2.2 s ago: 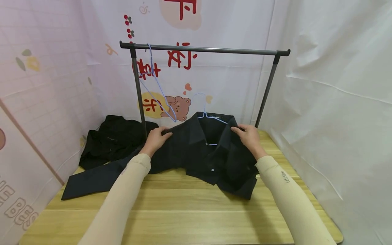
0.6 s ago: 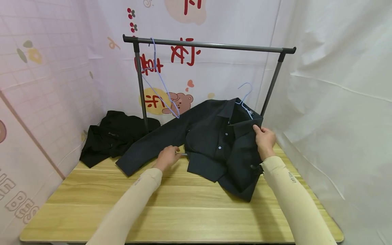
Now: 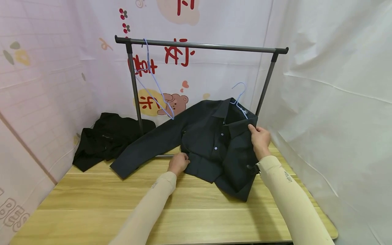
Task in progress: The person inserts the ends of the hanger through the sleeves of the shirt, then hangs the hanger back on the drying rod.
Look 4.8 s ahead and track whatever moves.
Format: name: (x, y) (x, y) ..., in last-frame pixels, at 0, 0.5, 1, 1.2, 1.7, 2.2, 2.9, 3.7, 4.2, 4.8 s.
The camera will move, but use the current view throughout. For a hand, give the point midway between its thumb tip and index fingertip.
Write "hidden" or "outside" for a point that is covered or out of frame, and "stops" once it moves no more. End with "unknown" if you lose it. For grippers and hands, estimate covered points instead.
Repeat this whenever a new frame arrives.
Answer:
dark gray button-up shirt: (213, 141) (213, 141) (213, 139) (212, 139) (214, 140) (214, 140) (203, 145) (202, 149) (200, 144) (200, 153)
light blue wire hanger: (238, 105) (242, 103) (243, 103) (242, 102) (242, 103) (244, 103) (251, 103) stops
left hand: (188, 163) (155, 145) (123, 160) (147, 154) (187, 155) (178, 145) (109, 129) (127, 172) (117, 131) (116, 161)
right hand: (252, 127) (257, 126) (257, 126) (256, 126) (255, 127) (257, 126) (261, 126) (262, 127) (264, 127) (261, 126)

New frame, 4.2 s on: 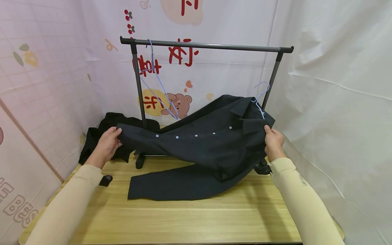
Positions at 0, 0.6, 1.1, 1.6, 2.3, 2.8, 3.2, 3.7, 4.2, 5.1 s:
dark gray button-up shirt: (203, 144) (204, 152) (205, 152) (209, 153) (209, 153) (210, 150) (211, 149) (210, 151) (210, 151) (234, 135)
light blue wire hanger: (257, 103) (254, 101) (252, 100) (254, 99) (255, 99) (260, 98) (260, 95) (254, 97) (253, 96) (271, 64)
left hand: (122, 130) (121, 161) (154, 153) (171, 164) (160, 149) unknown
right hand: (269, 127) (265, 126) (264, 127) (267, 127) (269, 126) (272, 126) (272, 124) (268, 122) (268, 122) (294, 90)

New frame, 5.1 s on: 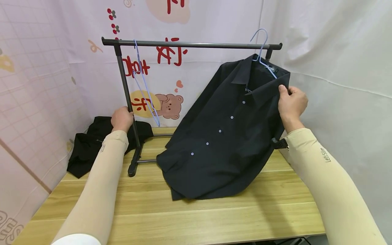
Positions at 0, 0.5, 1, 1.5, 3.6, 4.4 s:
dark gray button-up shirt: (227, 135) (232, 136) (231, 141) (224, 142) stops
light blue wire hanger: (260, 61) (259, 65) (253, 71) stops
black button-up shirt: (95, 142) (95, 142) (95, 142) (95, 142) (102, 144) (104, 146)
left hand: (130, 113) (130, 113) (130, 113) (130, 113) (111, 161) (96, 166)
right hand: (284, 87) (285, 81) (271, 90) (262, 84) (187, 143) (186, 148)

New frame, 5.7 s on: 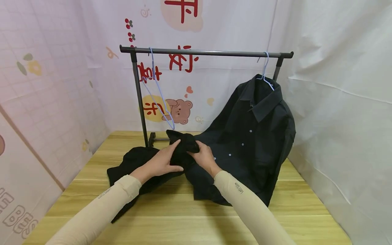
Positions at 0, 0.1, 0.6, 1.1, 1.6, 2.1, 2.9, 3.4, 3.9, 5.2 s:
black button-up shirt: (147, 163) (167, 165) (201, 144) (197, 164) (195, 168) (201, 165) (206, 161) (207, 158) (194, 163) (190, 172)
left hand: (180, 156) (171, 164) (172, 152) (186, 146) (183, 148) (180, 153) (189, 147) (179, 153) (157, 139) (171, 154)
right hand: (189, 149) (198, 144) (230, 111) unknown

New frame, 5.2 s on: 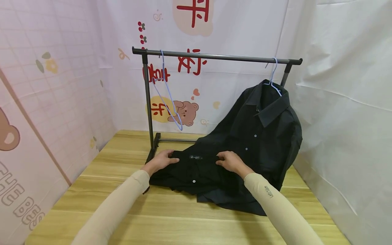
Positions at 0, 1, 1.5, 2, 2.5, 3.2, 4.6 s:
black button-up shirt: (195, 173) (193, 173) (193, 172) (193, 173) (194, 172) (193, 172) (187, 169)
light blue wire hanger: (167, 93) (167, 93) (167, 93) (167, 93) (165, 89) (174, 85) (216, 145)
left hand: (177, 154) (175, 159) (176, 160) (176, 158) (177, 158) (177, 157) (163, 146)
right hand: (217, 161) (211, 141) (188, 116) (174, 112) (181, 109) (201, 106) (250, 158)

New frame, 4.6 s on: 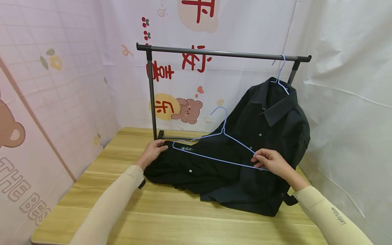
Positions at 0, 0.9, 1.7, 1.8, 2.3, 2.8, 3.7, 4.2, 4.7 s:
black button-up shirt: (190, 167) (192, 170) (197, 170) (199, 170) (202, 172) (208, 163) (206, 153) stops
light blue wire hanger: (220, 144) (207, 147) (198, 147) (202, 147) (208, 148) (225, 137) (239, 125) (243, 126) (243, 130)
left hand: (167, 144) (175, 145) (194, 144) (198, 145) (196, 151) (167, 150) (156, 141) (129, 146) unknown
right hand: (256, 158) (242, 156) (217, 152) (211, 149) (210, 154) (226, 143) (238, 131) (241, 131) (244, 136)

